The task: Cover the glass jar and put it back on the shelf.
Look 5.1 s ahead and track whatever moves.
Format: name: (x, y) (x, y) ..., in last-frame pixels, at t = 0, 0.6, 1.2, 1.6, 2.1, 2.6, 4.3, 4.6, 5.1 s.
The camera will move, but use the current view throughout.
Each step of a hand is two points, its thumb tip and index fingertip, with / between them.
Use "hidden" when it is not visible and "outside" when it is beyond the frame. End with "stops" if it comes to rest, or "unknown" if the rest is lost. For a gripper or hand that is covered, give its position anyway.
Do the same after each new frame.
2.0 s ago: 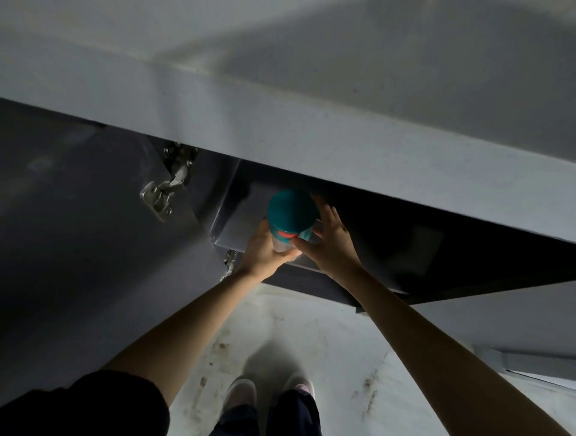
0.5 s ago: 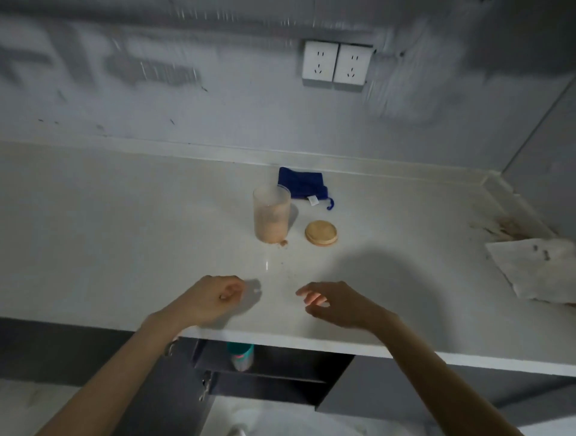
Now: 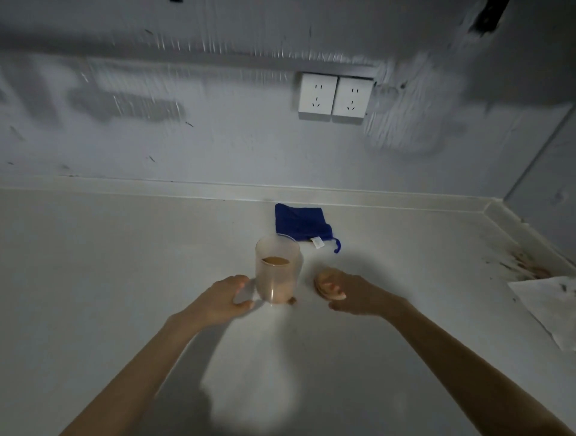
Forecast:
glass jar of brown powder: (277, 270) (277, 268) (278, 268) (277, 269) (277, 272) (277, 273) (270, 263) (270, 267) (284, 228)
round wooden lid: (328, 283) (331, 285) (318, 227) (285, 224) (279, 246) (278, 248) (270, 243) (270, 246) (287, 196)
left hand: (260, 301)/(249, 278) (280, 277)/(270, 238) (282, 278)/(270, 241) (282, 278)/(272, 242) (285, 275)/(270, 239) (283, 276)/(269, 239) (286, 271)/(258, 241) (272, 278)/(256, 248) (291, 237)/(269, 197)
right hand: (327, 299)/(322, 279) (315, 293)/(311, 258) (309, 212)/(308, 202) (280, 219)/(291, 211) (279, 262)/(290, 238) (279, 266)/(280, 234) (259, 260)/(284, 220) (265, 271)/(276, 241) (283, 215)/(290, 197)

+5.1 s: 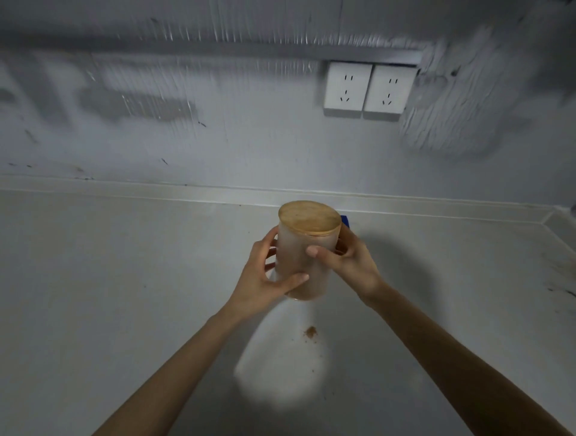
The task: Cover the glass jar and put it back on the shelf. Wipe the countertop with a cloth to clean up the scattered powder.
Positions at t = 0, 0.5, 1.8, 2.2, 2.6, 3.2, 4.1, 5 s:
glass jar of brown powder: (305, 256) (365, 110) outside outside outside outside hidden hidden
round wooden lid: (310, 218) (386, 22) hidden outside outside outside hidden hidden
blue cloth: (345, 221) (345, 221) (345, 221) (345, 221) (345, 221) (345, 221) (345, 221) (323, 226)
left hand: (313, 271)/(287, 220) (376, 130)/(339, 40) outside outside outside outside (312, 158)/(313, 140) (326, 247)/(318, 226)
right hand: (303, 247)/(313, 218) (393, 68)/(376, 55) unknown

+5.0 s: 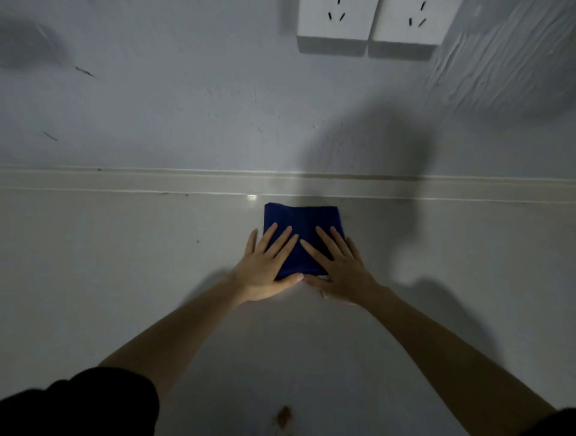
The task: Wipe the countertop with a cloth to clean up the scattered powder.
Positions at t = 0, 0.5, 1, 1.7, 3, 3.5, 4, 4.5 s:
blue cloth: (302, 239) (290, 279) (262, 364) outside outside outside (325, 419) (304, 278)
left hand: (306, 279)/(295, 232) (289, 313)/(285, 276) (256, 413)/(247, 390) outside outside outside (307, 406)/(284, 349) (292, 273)/(274, 240)
right hand: (306, 276)/(306, 234) (296, 304)/(287, 279) (269, 406)/(259, 367) outside outside outside (304, 391)/(290, 339) (288, 261)/(276, 232)

